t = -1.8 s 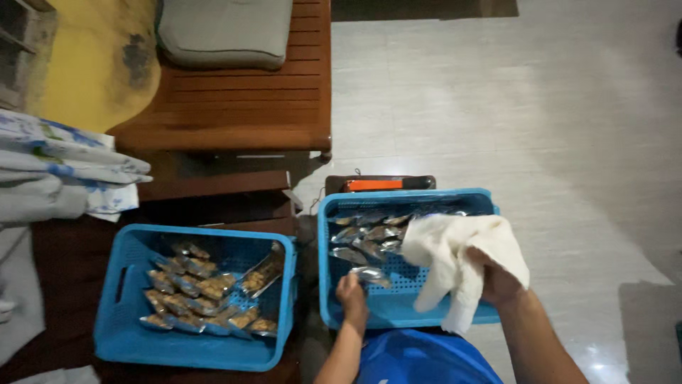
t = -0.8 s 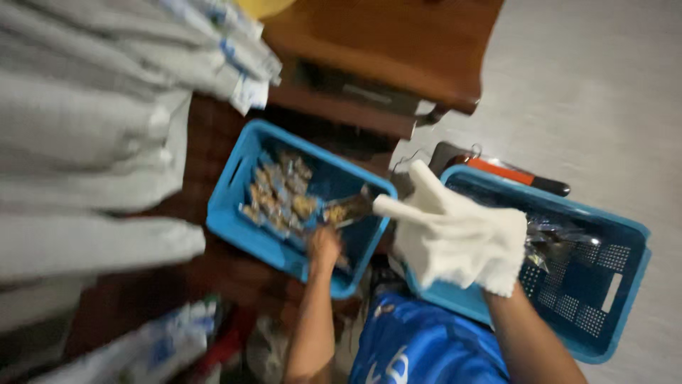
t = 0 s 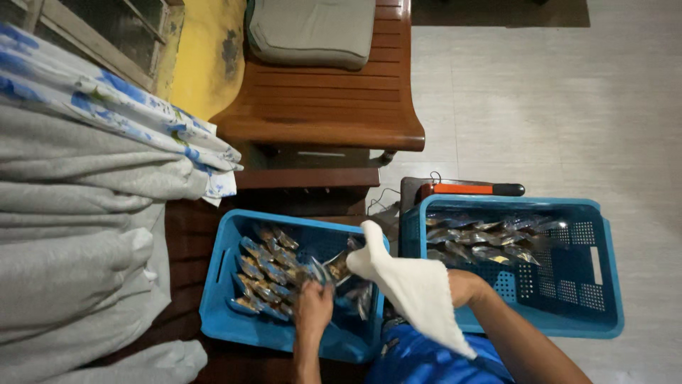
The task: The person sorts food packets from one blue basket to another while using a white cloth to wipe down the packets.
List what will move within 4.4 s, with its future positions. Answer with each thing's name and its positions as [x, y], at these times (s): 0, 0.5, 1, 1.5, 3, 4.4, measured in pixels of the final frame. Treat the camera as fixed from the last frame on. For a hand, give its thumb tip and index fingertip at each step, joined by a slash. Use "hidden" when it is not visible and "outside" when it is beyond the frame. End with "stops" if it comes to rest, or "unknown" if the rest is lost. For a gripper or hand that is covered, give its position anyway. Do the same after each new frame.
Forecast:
white cloth: [413, 288] [426, 224] [467, 256] [510, 253] [551, 250] [554, 242]
foil snack packet: [317, 273] [474, 254] [625, 257] [624, 262] outside outside
left hand: [329, 286]/[319, 285] [409, 274]/[406, 280] [475, 282]/[421, 218] [443, 274]/[416, 238] [532, 241]/[521, 220] [526, 251]/[530, 245]
right hand: [414, 309]/[393, 293] [390, 249]/[383, 222] [436, 275]/[423, 242] [473, 275]/[474, 238] [534, 267]/[533, 232] [535, 250]/[539, 221]

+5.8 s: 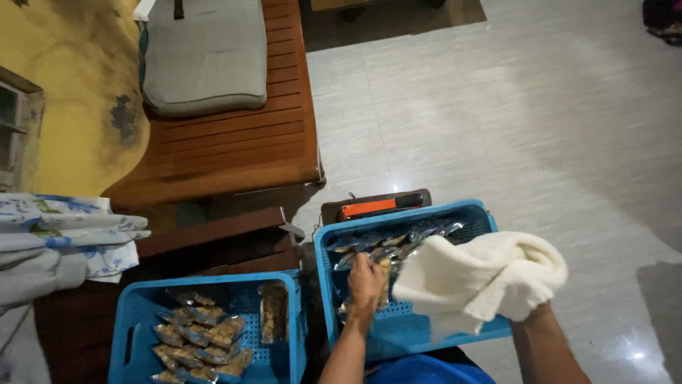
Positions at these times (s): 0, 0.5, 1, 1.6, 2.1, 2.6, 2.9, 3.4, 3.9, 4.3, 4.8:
white cloth: [482, 279] [528, 281] [432, 242] [293, 267] [258, 283] [233, 288] [258, 275] [297, 316] [311, 265] [349, 274] [382, 279]
foil snack packet: [382, 277] [388, 293] [389, 288] [389, 288] [389, 288] [389, 288] [389, 288] hidden hidden hidden hidden
foil snack packet: hidden hidden hidden [226, 318] [204, 304] [188, 290] [215, 287] [249, 283] [254, 280] [286, 279] [316, 260]
left hand: [375, 264]/[369, 262] [379, 295]/[382, 289] [301, 278]/[299, 283] [223, 327]/[219, 312] [207, 316]/[208, 318] [188, 316]/[196, 297] [198, 329]/[209, 333] [240, 297]/[236, 265] [273, 285]/[249, 260] [299, 286]/[283, 261] [323, 264]/[323, 244]
right hand: [483, 244]/[487, 222] [501, 242]/[501, 218] [389, 213]/[389, 187] [273, 229]/[282, 205] [244, 313]/[236, 283] [205, 306]/[197, 273] [217, 288]/[211, 254] [265, 331]/[251, 289] [282, 261]/[270, 226] [326, 265]/[321, 241] [345, 272]/[334, 249]

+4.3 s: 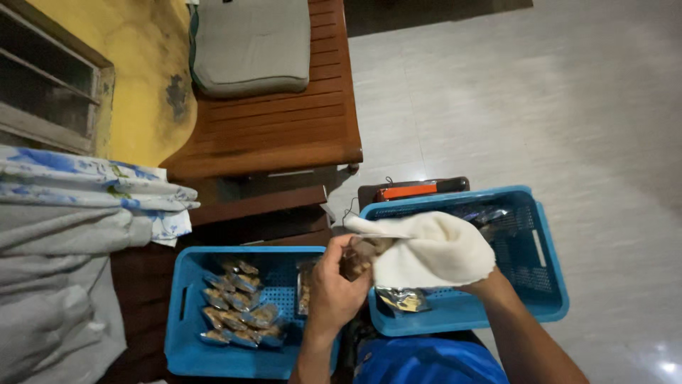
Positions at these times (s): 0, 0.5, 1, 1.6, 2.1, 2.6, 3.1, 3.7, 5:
white cloth: [432, 251] [469, 256] [476, 257] [506, 233] [493, 238] [396, 249] [291, 268] [310, 260] [372, 287]
foil snack packet: [364, 254] [398, 236] [419, 243] [429, 234] [392, 272] hidden hidden hidden hidden
foil snack packet: hidden hidden hidden hidden hidden hidden hidden [240, 260] [339, 268]
left hand: [376, 261]/[361, 236] [406, 240]/[402, 221] [422, 246]/[423, 227] [420, 229]/[413, 207] [378, 259]/[382, 261] [361, 242]/[364, 238] [263, 268]/[261, 259] [243, 262]/[238, 257] [330, 269]/[335, 237]
right hand: [408, 241]/[403, 218] [431, 248]/[416, 225] [441, 246]/[431, 234] [475, 230]/[471, 218] [475, 253]/[471, 231] [376, 274]/[367, 247] [274, 283]/[271, 269] [288, 280]/[283, 251] [336, 307]/[328, 281]

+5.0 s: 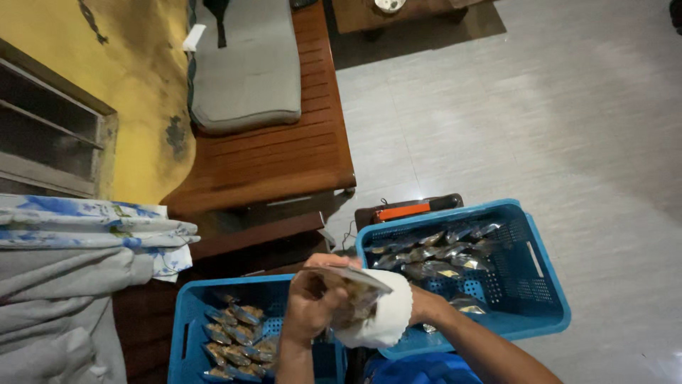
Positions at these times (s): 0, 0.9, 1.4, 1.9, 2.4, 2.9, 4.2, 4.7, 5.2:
white cloth: [386, 309] [411, 272] [426, 268] [433, 268] [433, 259] [469, 256] [280, 272] [310, 312] [284, 309]
foil snack packet: [352, 293] [361, 278] [368, 253] [380, 256] [398, 274] [400, 280] hidden hidden hidden
foil snack packet: [313, 313] [313, 313] [313, 313] [313, 313] [313, 313] [313, 313] hidden [316, 318] [245, 302]
left hand: [344, 294]/[345, 262] [383, 282]/[363, 268] [372, 257]/[363, 236] [382, 257]/[379, 248] [389, 261]/[387, 247] [391, 273]/[390, 258] [318, 296]/[323, 294] [299, 327]/[304, 321] [227, 338]/[244, 316]
right hand: [352, 334]/[341, 307] [387, 278]/[386, 254] [403, 273]/[402, 258] [408, 269]/[405, 257] [406, 266]/[405, 258] [455, 263]/[454, 257] [271, 286]/[264, 273] [301, 327]/[298, 309] [275, 303]/[263, 288]

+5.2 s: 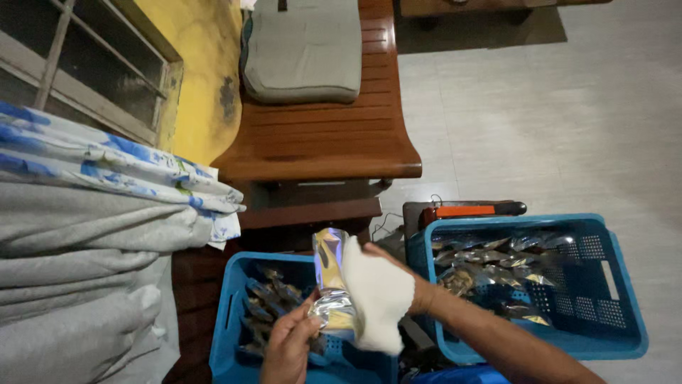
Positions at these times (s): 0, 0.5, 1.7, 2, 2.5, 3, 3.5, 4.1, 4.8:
white cloth: [376, 295] [383, 277] [435, 292] [458, 289] [464, 278] [441, 279] [474, 283] [498, 281] [498, 292]
foil snack packet: [334, 283] [367, 314] [410, 299] [430, 328] [399, 295] [396, 289] [422, 273] [449, 264] [453, 273]
left hand: [317, 318]/[330, 297] [329, 312]/[345, 287] [404, 316]/[404, 293] [388, 327]/[380, 284] [399, 292]/[366, 269] [401, 291]/[369, 270] [411, 281]/[385, 274] [419, 267]/[412, 248] [417, 277]/[417, 261]
right hand: [364, 288]/[354, 271] [379, 292]/[364, 273] [403, 324]/[392, 290] [423, 307]/[406, 280] [442, 312]/[424, 282] [410, 298]/[398, 264] [441, 287]/[427, 249] [470, 284]/[453, 243] [464, 291]/[451, 257]

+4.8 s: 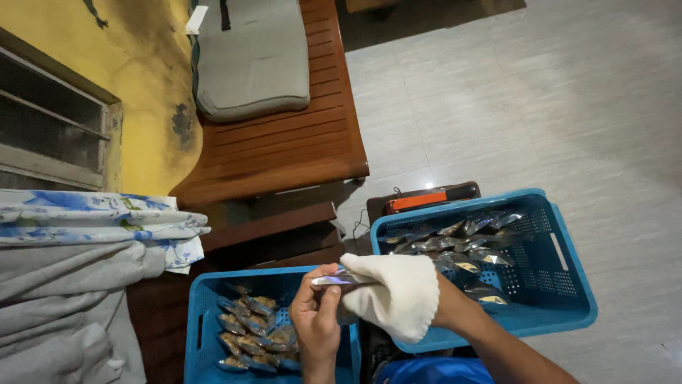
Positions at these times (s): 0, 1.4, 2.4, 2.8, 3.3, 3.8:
white cloth: [396, 293] [578, 262] [365, 295] [364, 287] [349, 282] [291, 295]
foil snack packet: [343, 282] [420, 276] hidden hidden hidden [408, 277]
foil snack packet: hidden hidden hidden hidden [263, 302] [279, 312]
left hand: [338, 285]/[339, 269] [400, 261]/[403, 263] [290, 302]/[289, 304] [267, 303]/[265, 295] [264, 307]/[258, 309] [289, 302]/[293, 287]
right hand: [364, 297]/[353, 264] [575, 220]/[570, 201] [363, 243]/[369, 225] [358, 249]/[360, 228] [334, 263]/[329, 242] [283, 318]/[271, 299]

